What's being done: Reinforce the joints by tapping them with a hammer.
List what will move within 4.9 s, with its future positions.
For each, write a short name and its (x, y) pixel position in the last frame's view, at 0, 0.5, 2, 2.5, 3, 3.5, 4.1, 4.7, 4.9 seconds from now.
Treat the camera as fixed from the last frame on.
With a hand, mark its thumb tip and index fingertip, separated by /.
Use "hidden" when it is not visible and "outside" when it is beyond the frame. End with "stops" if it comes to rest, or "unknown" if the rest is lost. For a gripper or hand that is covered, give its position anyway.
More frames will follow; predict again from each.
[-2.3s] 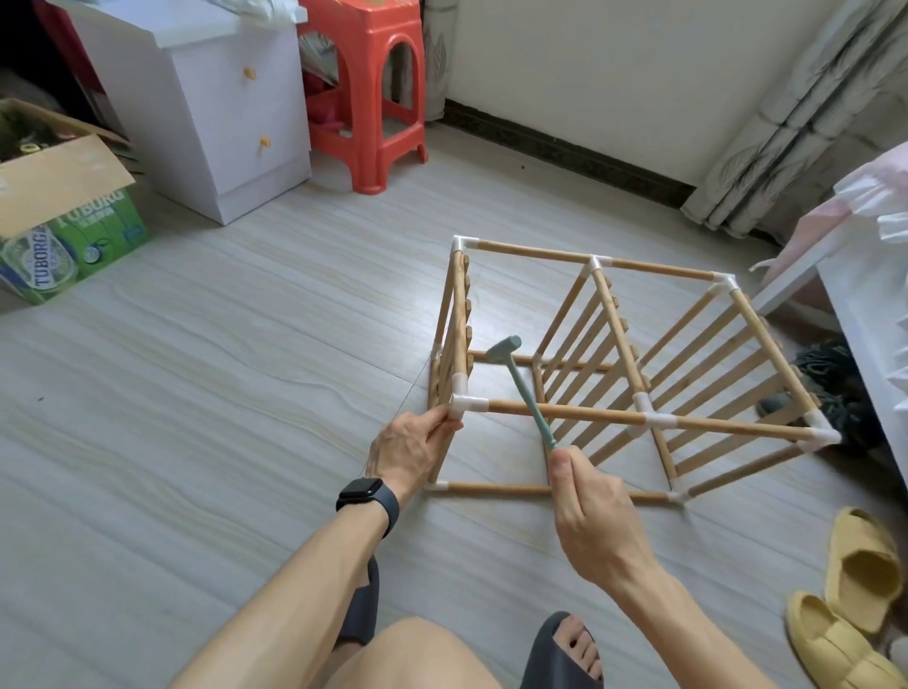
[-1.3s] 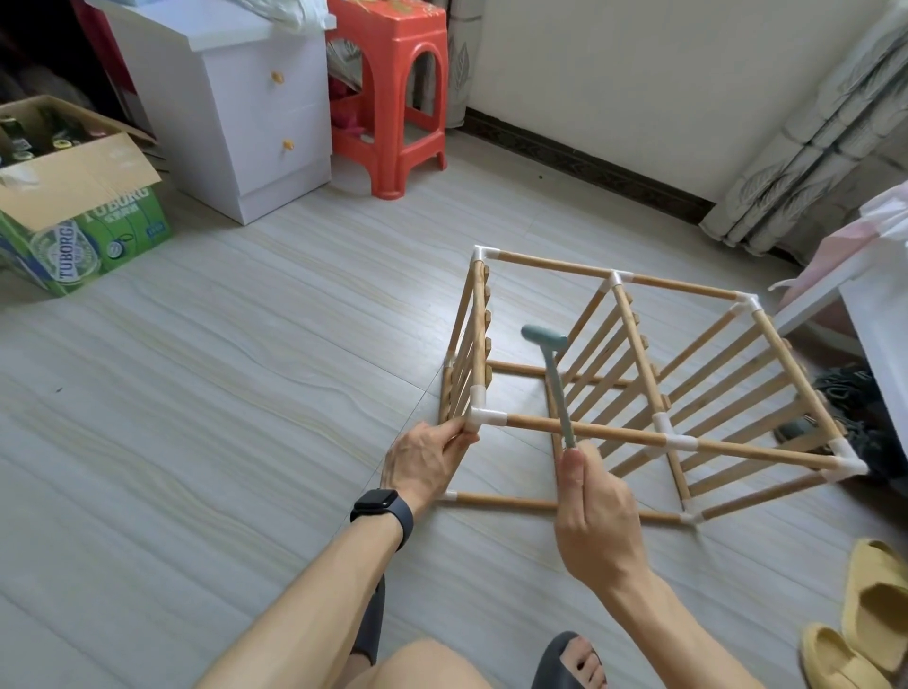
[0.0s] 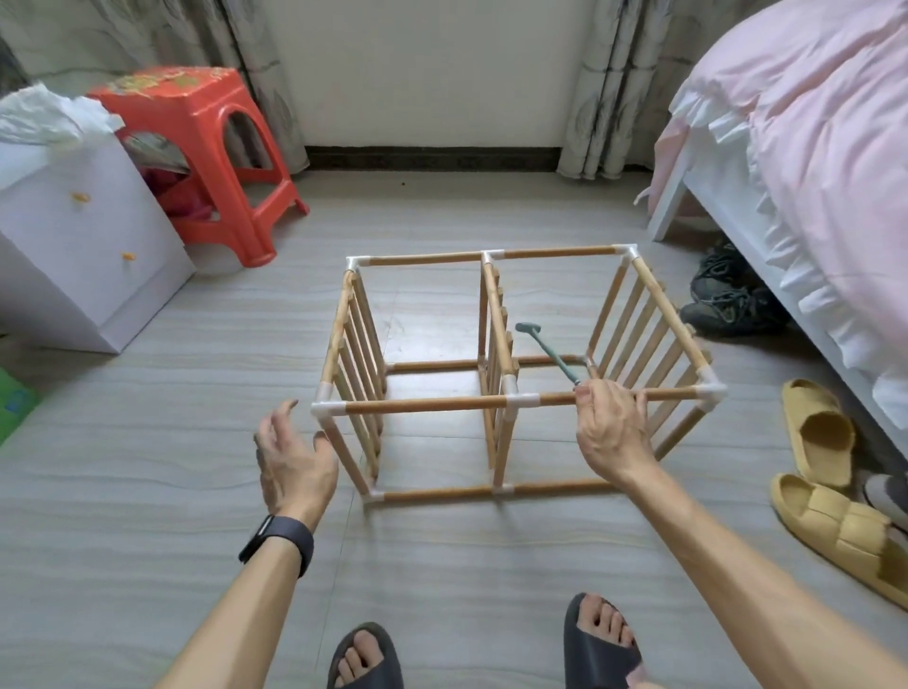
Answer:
small green hammer: (552, 354) (568, 391) (560, 443) (555, 428) (569, 378) (551, 452) (497, 342) (528, 263) (521, 292)
wooden slatted three-tier rack: (499, 369) (503, 398) (496, 404) (496, 404) (500, 407) (486, 454) (484, 428) stops
left hand: (324, 434)/(302, 411) (450, 425)/(421, 460) (447, 431)/(431, 391) (448, 431)/(433, 393) (446, 435)/(442, 443) (450, 457)/(439, 407) (500, 403)/(483, 351) stops
right hand: (588, 382)/(577, 406) (613, 429)/(594, 457) (615, 490)/(616, 540) (604, 476)/(597, 515) (609, 407)/(602, 445) (592, 473)/(592, 520) (529, 353)/(531, 381) (543, 319)/(537, 348) (545, 332)/(541, 370)

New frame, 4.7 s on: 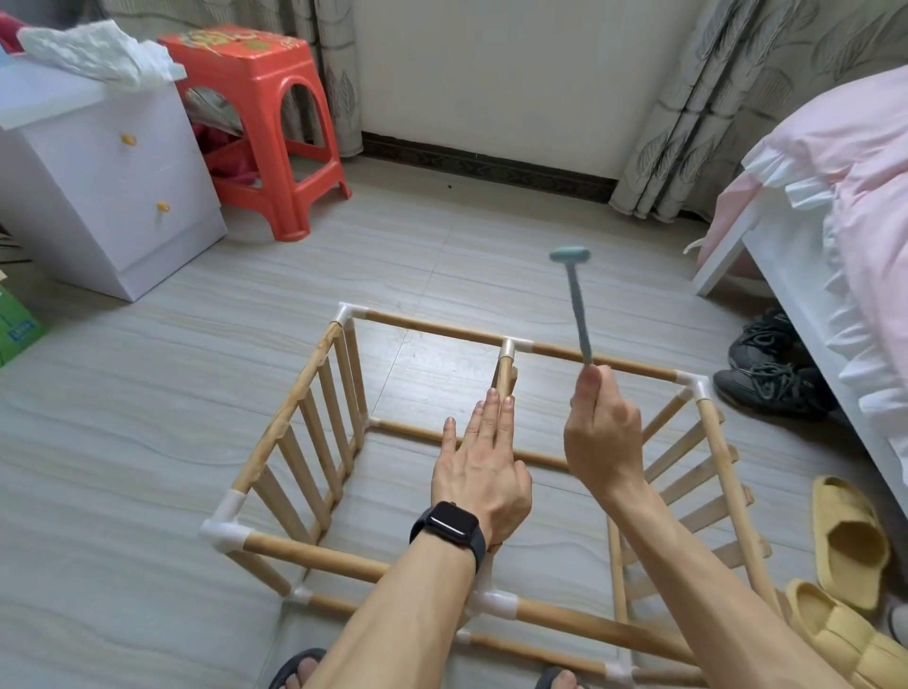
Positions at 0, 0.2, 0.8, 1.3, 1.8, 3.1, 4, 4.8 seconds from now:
small green hammer: (577, 303) (562, 332) (572, 330) (589, 299) (514, 292) (338, 329) (385, 273) (342, 310)
left hand: (515, 452)/(505, 389) (514, 454)/(505, 389) (513, 458)/(505, 388) (513, 462)/(505, 390) (515, 449)/(506, 392) (321, 405)/(302, 344) (317, 409)/(302, 343) (315, 419)/(302, 348)
right hand: (583, 369)/(568, 398) (581, 382)/(567, 423) (590, 376)/(576, 416) (577, 359)/(560, 392) (546, 332)/(528, 366) (374, 329)/(372, 368) (389, 326)/(383, 355) (370, 330)/(371, 369)

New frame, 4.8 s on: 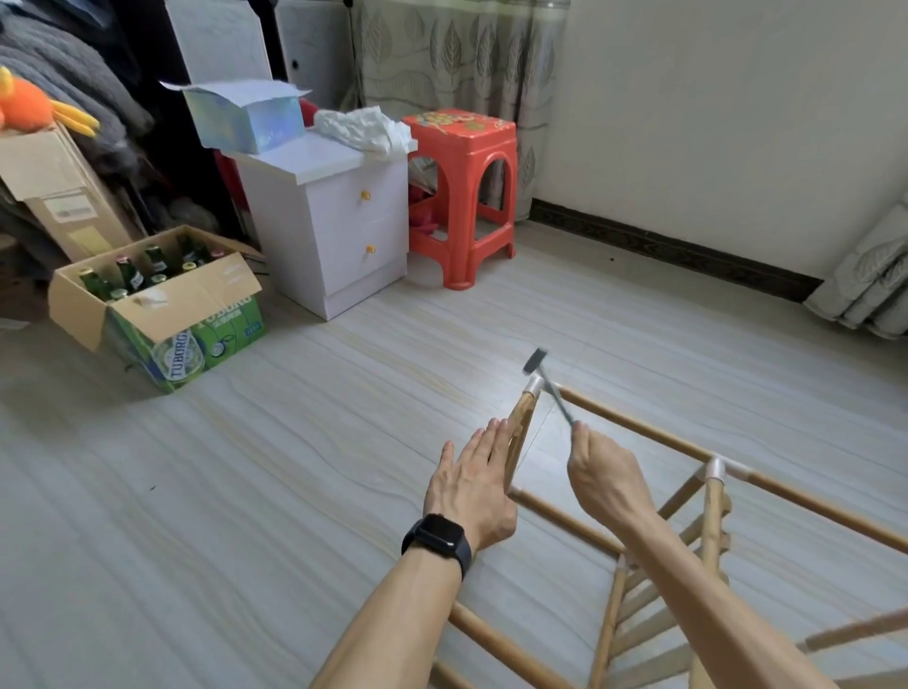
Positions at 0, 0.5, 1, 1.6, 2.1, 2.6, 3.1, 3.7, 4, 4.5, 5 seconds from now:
small green hammer: (553, 391) outside outside outside outside outside outside outside outside outside outside
left hand: (500, 488)/(501, 415) (583, 481)/(575, 420) (772, 623)/(738, 535) (767, 625)/(741, 538) (765, 625)/(737, 538) (746, 551)/(726, 485) outside outside outside outside outside
right hand: (580, 418)/(571, 457) outside outside outside outside outside outside outside outside outside outside

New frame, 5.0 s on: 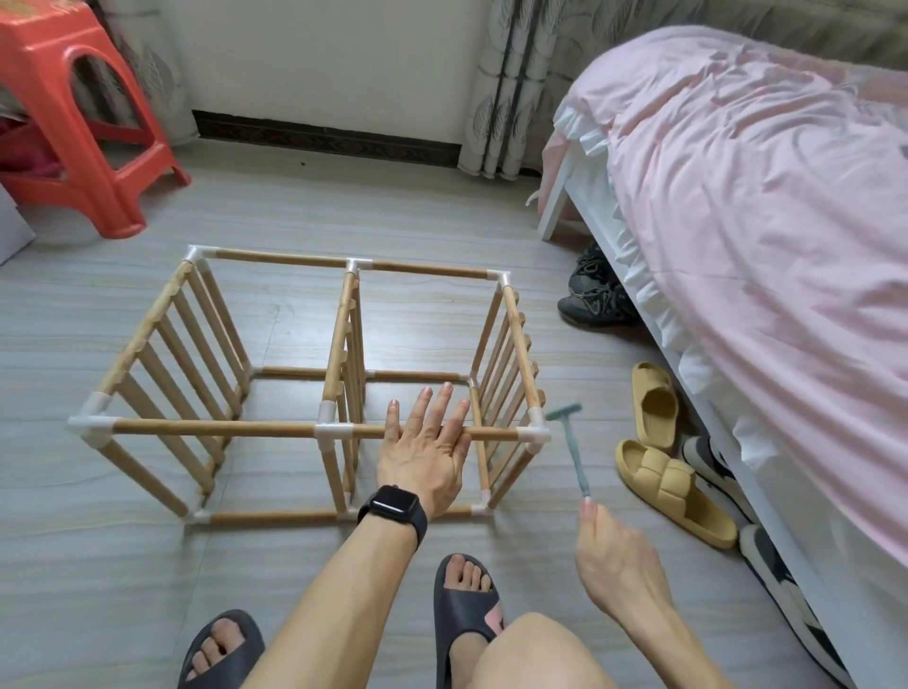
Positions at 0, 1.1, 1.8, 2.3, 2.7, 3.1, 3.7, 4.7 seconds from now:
small green hammer: (575, 450) (593, 263) (275, 117) (283, 109) (326, 284) (327, 294) (352, 48) (291, 229)
wooden slatted three-tier rack: (342, 385) (349, 326) (305, 327) (265, 331) stops
left hand: (465, 427)/(464, 386) (451, 285)/(452, 289) (291, 297)/(220, 211) (253, 299)/(223, 239) (263, 297)/(226, 238) (267, 301)/(214, 233) (269, 301)/(187, 244) (269, 313)/(260, 291)
right hand: (599, 490)/(584, 527) (581, 285)/(541, 313) (310, 186)/(329, 235) (328, 190)/(333, 252) (397, 336)/(392, 383) (384, 344)/(400, 402) (376, 232)/(382, 327) (357, 298)/(367, 370)

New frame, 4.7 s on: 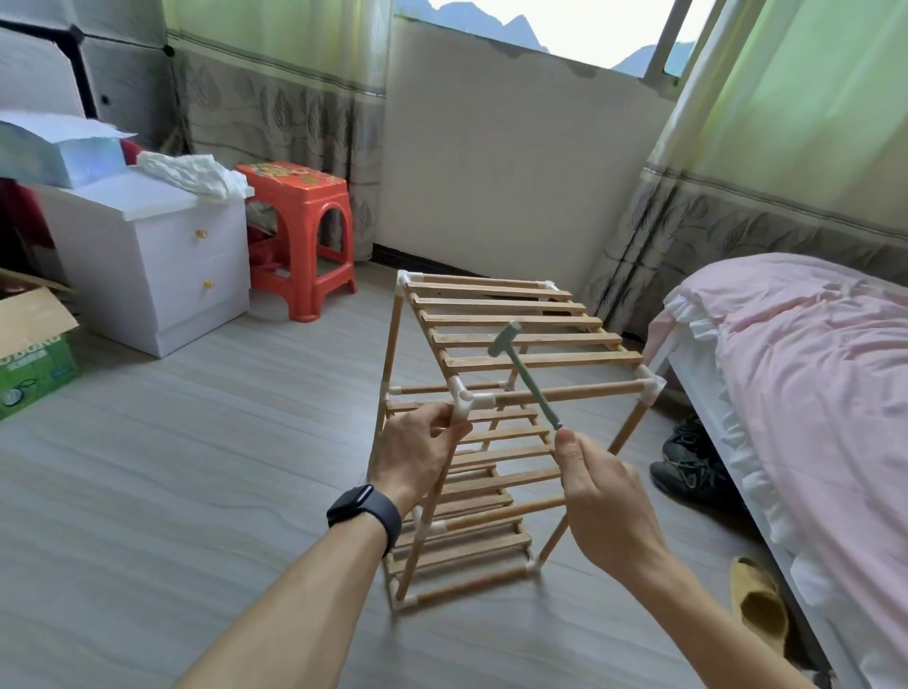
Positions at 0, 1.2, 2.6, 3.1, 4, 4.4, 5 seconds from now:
small green hammer: (528, 378) (496, 398) (627, 437) (728, 357) (618, 422) (584, 435) (680, 339)
wooden slatted three-tier rack: (490, 436) (490, 436) (490, 436) (490, 436) (448, 428) (429, 436) (429, 436)
left hand: (470, 419)/(460, 401) (467, 418)/(459, 406) (541, 424)/(539, 374) (540, 431)/(538, 377) (481, 419)/(475, 390) (533, 444)/(514, 396) (518, 442)/(493, 386)
right hand: (559, 429)/(553, 478) (525, 422)/(529, 475) (661, 473)/(662, 525) (729, 433)/(705, 482) (652, 464)/(655, 522) (628, 471)/(604, 490) (708, 415)/(675, 473)

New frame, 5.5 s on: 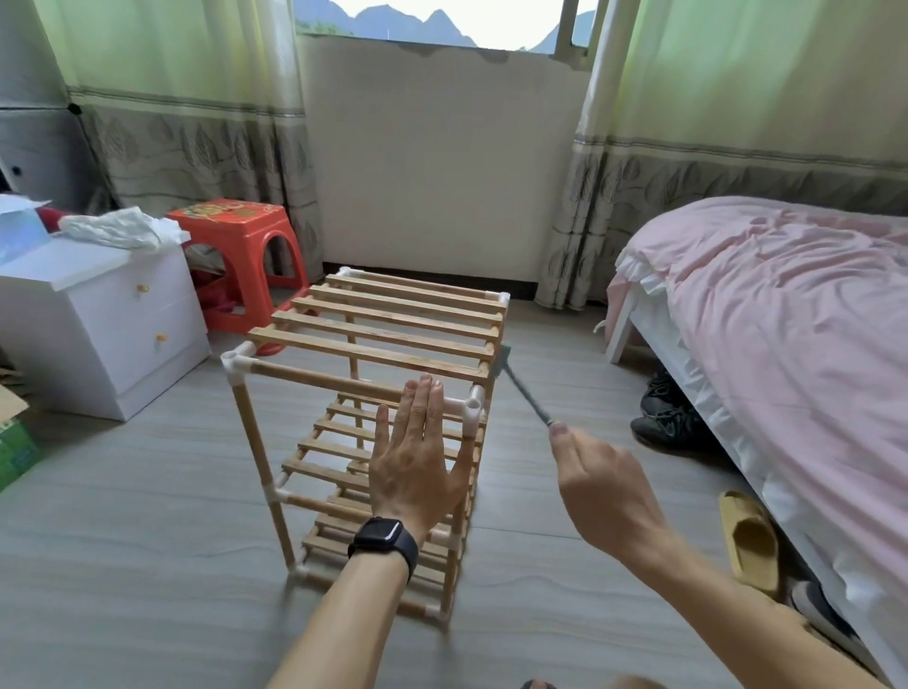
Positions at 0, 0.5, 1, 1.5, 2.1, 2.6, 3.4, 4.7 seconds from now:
small green hammer: (525, 391) (525, 322) (380, 316) (424, 332) (540, 387) (529, 389) (514, 403) (582, 312)
wooden slatted three-tier rack: (383, 446) (376, 443) (301, 445) (342, 451) (389, 429) stops
left hand: (468, 439)/(433, 388) (476, 418)/(439, 398) (193, 439)/(228, 362) (312, 387)/(279, 346) (484, 411)/(459, 349) (459, 428)/(453, 352) (445, 434)/(456, 355) (463, 391)/(462, 365)
right hand: (567, 418)/(553, 463) (540, 363)/(523, 403) (419, 342)/(424, 371) (463, 362)/(469, 392) (579, 420)/(589, 470) (567, 415)/(582, 464) (552, 422)/(559, 477) (604, 366)/(597, 420)

